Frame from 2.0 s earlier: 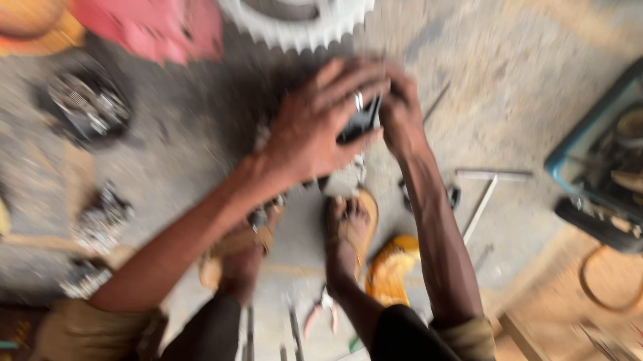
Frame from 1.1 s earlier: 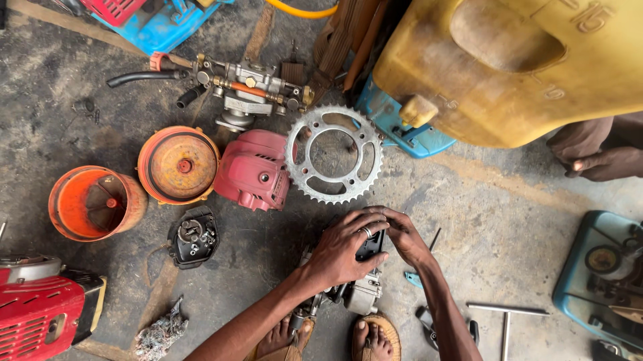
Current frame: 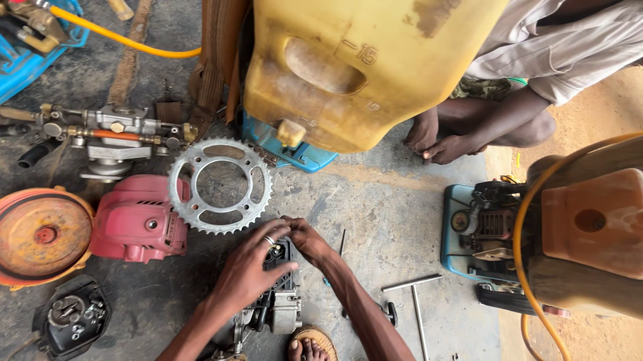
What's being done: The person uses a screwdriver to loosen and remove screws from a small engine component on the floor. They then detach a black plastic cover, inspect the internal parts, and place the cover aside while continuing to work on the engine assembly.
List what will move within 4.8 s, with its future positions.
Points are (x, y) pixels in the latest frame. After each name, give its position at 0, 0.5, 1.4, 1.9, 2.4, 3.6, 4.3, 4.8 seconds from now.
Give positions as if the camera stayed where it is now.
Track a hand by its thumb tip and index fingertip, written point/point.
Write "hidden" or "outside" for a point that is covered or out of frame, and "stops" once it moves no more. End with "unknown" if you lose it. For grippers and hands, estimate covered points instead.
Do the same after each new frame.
left hand: (296, 264)/(287, 226) (265, 231)/(275, 231) (252, 242)/(264, 235) (250, 229)/(260, 227) (172, 308)/(174, 294) (83, 339)/(94, 313) (83, 312)/(75, 310) (104, 306)/(106, 307)
right hand: (281, 238)/(275, 229) (291, 241)/(280, 232) (288, 248)/(283, 238) (292, 245)/(288, 230) (325, 269)/(324, 264) (318, 310)/(315, 303) (318, 313)/(315, 307) (318, 317)/(314, 311)

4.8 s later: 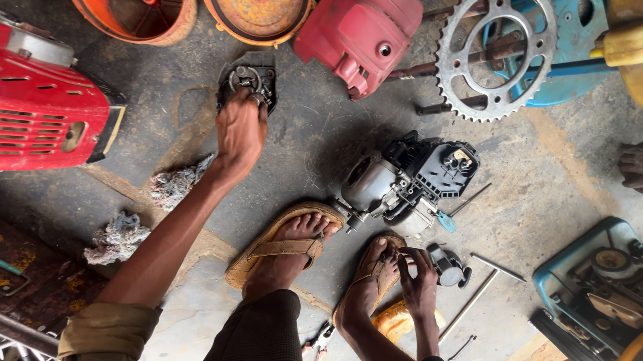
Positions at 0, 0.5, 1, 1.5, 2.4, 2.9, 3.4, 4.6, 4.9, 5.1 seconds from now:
left hand: (256, 106)/(256, 108) (358, 266)/(361, 255) (363, 262)/(366, 256) (369, 266)/(376, 264) (436, 167)/(440, 159) (439, 165)/(446, 158) (439, 167)/(446, 157) (446, 167)/(455, 161) (435, 168)/(444, 164) (390, 148)/(390, 147)
right hand: (401, 259)/(401, 251) (388, 289)/(393, 273) (380, 272)/(384, 260) (468, 179)/(468, 168) (468, 170)/(464, 162) (471, 175)/(464, 161) (457, 159)/(463, 161) (512, 275)/(503, 282) (542, 328)/(521, 332) (531, 338)/(518, 336)

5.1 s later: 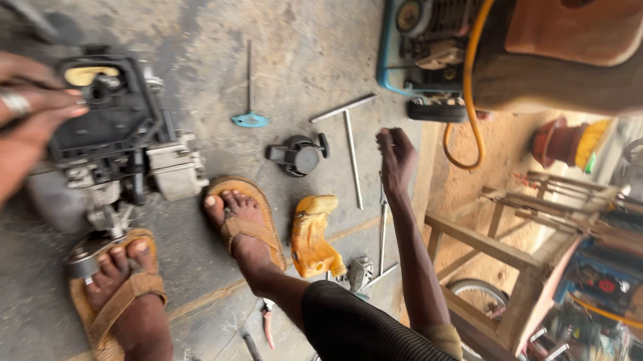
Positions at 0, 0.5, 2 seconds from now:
steel T-handle socket wrench: (352, 147) (353, 143) (343, 73)
left hand: (75, 109)/(74, 107) (60, 116)/(48, 100) (60, 117)/(56, 85)
right hand: (383, 132)/(377, 138) (342, 138)/(350, 131) (402, 89)/(297, 113)

